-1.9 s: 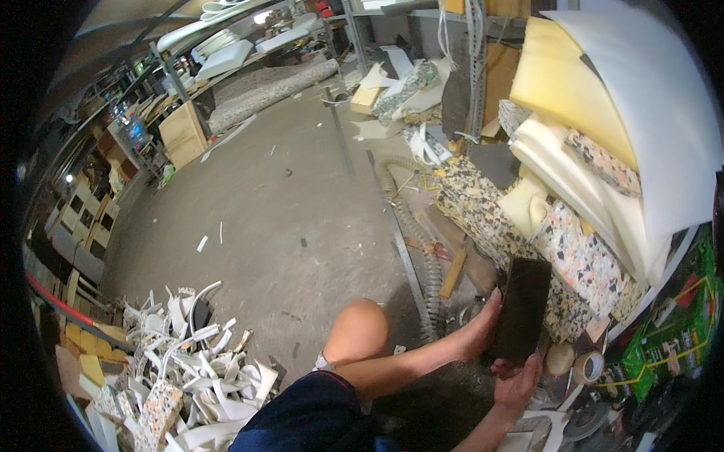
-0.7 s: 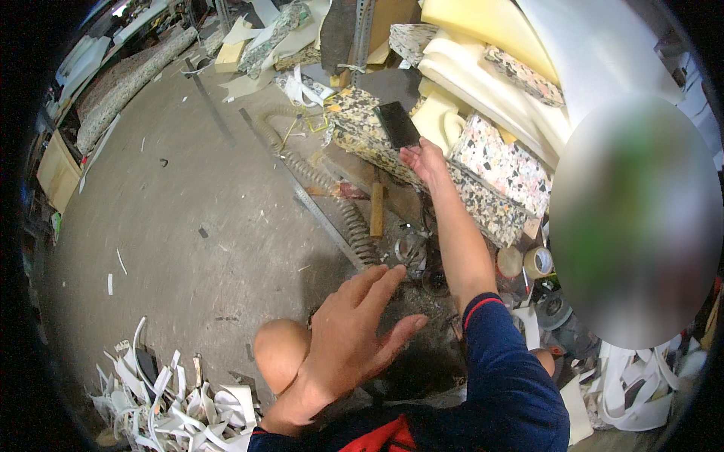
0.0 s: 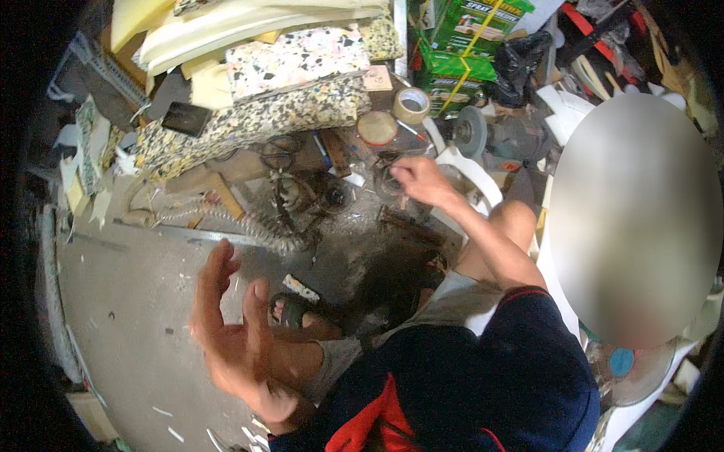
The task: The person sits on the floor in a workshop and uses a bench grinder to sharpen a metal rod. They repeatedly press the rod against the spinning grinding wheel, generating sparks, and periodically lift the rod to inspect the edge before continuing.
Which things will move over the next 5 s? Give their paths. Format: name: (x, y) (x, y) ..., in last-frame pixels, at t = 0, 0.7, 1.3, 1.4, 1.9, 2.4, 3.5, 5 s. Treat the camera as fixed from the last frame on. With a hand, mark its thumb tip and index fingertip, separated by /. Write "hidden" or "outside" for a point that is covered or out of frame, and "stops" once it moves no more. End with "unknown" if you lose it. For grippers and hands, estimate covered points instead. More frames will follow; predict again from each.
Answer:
long knife with wooden handle: (215, 177) (215, 177) (215, 177) (215, 177) (228, 208) (230, 231) (359, 199) (393, 230)
left hand: (252, 281)/(219, 247) (267, 383)/(241, 356) (266, 301)/(248, 293) (298, 296)/(278, 285) (256, 308)/(241, 305) (252, 259)/(253, 242) (360, 186)/(352, 187) (382, 227)/(375, 228)
right hand: (385, 174)/(385, 172) (355, 159)/(362, 147) (248, 222)/(257, 217) (232, 218)/(241, 211) (272, 244)/(272, 236) (344, 275)/(340, 256) (554, 309)/(544, 310) (536, 231)/(534, 224)

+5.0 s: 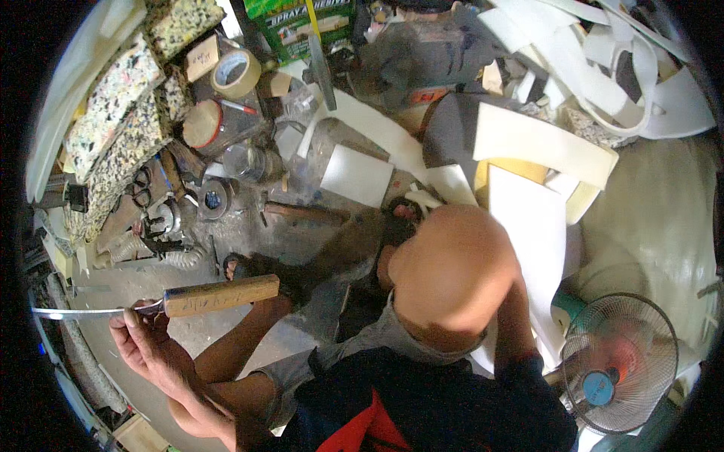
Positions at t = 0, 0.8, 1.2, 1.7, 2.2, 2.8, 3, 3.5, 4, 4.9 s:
long knife with wooden handle: (153, 306) (180, 297) (227, 260) (365, 217) (337, 151) (334, 119) (334, 118) (335, 120) (353, 155) (373, 219)
left hand: (128, 319)/(133, 313) (158, 306)/(167, 306) (210, 259)/(220, 266) (362, 190)/(372, 189) (329, 119)/(326, 106) (337, 98)/(335, 86) (337, 97)/(333, 86) (336, 93)/(335, 83) (337, 96)/(339, 86) (360, 132)/(351, 113)
right hand: (450, 223)/(452, 205) (436, 110)/(457, 112) (438, 110)/(458, 106) (418, 264)/(402, 238) (375, 188)/(376, 177) (354, 144)/(357, 147) (353, 141)/(355, 144) (353, 143)/(354, 147) (382, 191)/(381, 178) (430, 277)/(434, 248)

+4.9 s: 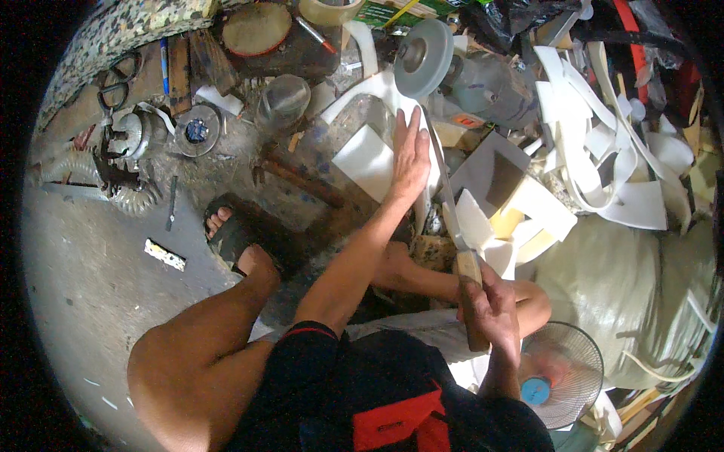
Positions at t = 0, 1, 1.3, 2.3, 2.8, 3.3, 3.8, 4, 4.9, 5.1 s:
long knife with wooden handle: (455, 226) (408, 97) (418, 121) (448, 224) (409, 122) (409, 105) (425, 157) (433, 180) (412, 139) (412, 114)
right hand: (468, 283)/(466, 258) (416, 129)/(408, 126) (427, 154)/(417, 148) (462, 281)/(460, 253) (426, 157)/(415, 151) (421, 133)/(411, 131) (441, 197)/(430, 180) (448, 223)/(436, 204) (429, 180)/(419, 168) (425, 149)/(415, 141)

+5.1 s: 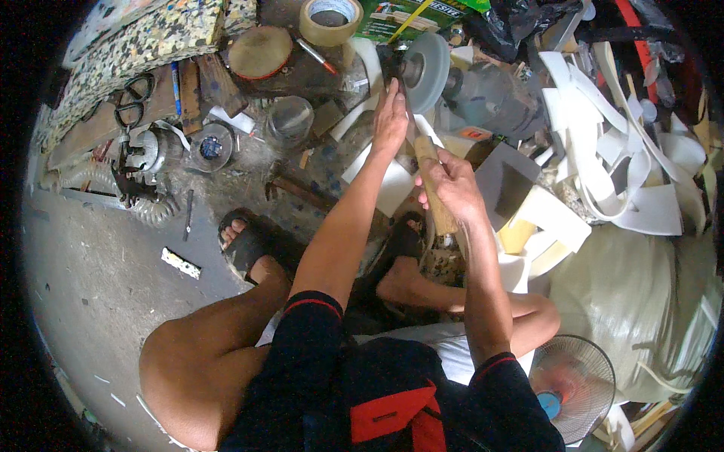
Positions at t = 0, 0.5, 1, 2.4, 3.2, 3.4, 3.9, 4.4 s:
long knife with wooden handle: (416, 129) (423, 151) (447, 220) (421, 169) (403, 120) (399, 117) (393, 115) (392, 137)
left hand: (397, 94)/(394, 80) (398, 89)/(394, 77) (415, 121)/(410, 104) (433, 203)/(419, 197) (419, 147)/(405, 147) (417, 141)/(402, 139) (413, 137)/(399, 135) (412, 167)/(397, 158)
right hand: (428, 163)/(419, 156) (438, 188)/(429, 173) (461, 267)/(455, 241) (428, 154)/(428, 140) (405, 101)/(404, 85) (403, 97)/(401, 82) (395, 93)/(393, 79) (396, 104)/(400, 81)

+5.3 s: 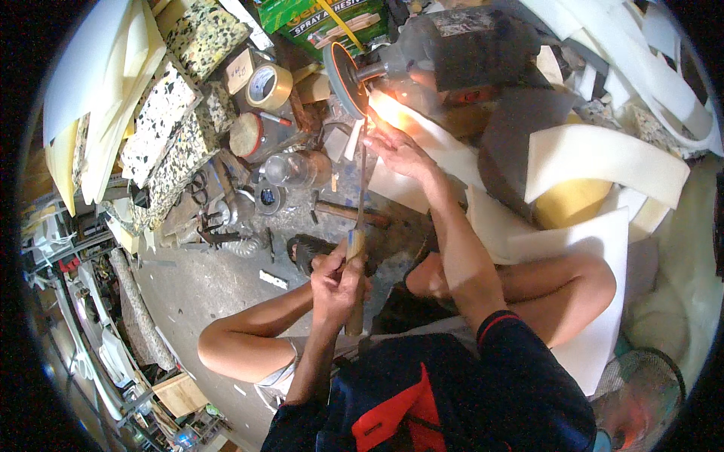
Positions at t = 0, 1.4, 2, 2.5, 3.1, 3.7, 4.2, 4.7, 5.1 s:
long knife with wooden handle: (361, 212) (365, 126) (367, 125) (365, 163) (361, 210) (357, 255) (379, 160) (368, 121) (367, 118)
left hand: (359, 258)/(361, 244) (370, 148)/(369, 143) (371, 148)/(371, 147) (369, 196)/(372, 192) (361, 254)/(358, 232) (357, 300)/(356, 282) (380, 193)/(381, 184) (374, 139)/(375, 144) (373, 136)/(374, 138)
right hand: (363, 142)/(369, 111) (368, 104)/(368, 87) (366, 105)/(365, 84) (368, 113)/(367, 88) (365, 131)/(368, 100) (363, 168)/(365, 131) (384, 118)/(383, 98) (367, 107)/(366, 88) (366, 107)/(364, 88)

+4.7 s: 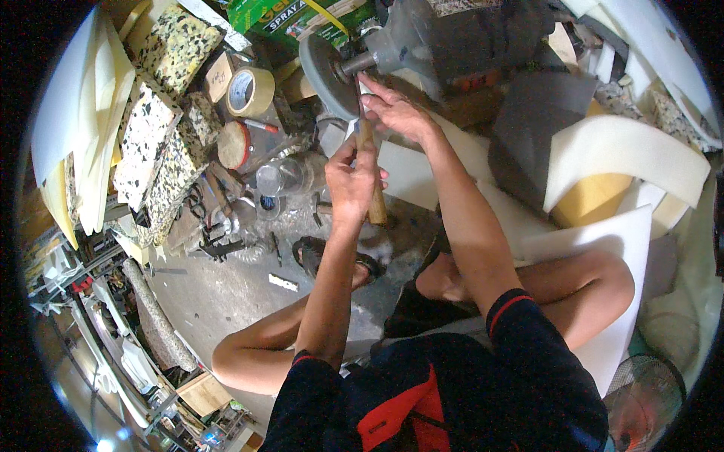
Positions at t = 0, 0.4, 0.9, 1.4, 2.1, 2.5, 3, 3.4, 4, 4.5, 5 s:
long knife with wooden handle: (363, 118) (362, 114) (365, 154) (365, 204) (365, 266) (381, 167) (364, 115) (363, 132) (366, 194) (361, 233) (332, 279)
left hand: (371, 140)/(373, 143) (369, 136)/(372, 136) (370, 187)/(375, 183) (367, 248)/(372, 239) (369, 313)/(367, 291) (384, 208)/(382, 193) (370, 140)/(371, 136) (369, 163)/(371, 156) (369, 238)/(366, 217) (363, 277)/(365, 261) (348, 320)/(336, 298)
right hand: (361, 101)/(359, 78) (360, 101)/(356, 80) (364, 110)/(359, 81) (361, 122)/(364, 92) (369, 166)/(366, 131) (382, 114)/(380, 90) (363, 94)/(362, 72) (361, 103)/(359, 78) (370, 119)/(363, 83) (366, 133)/(364, 100) (357, 196)/(357, 163)

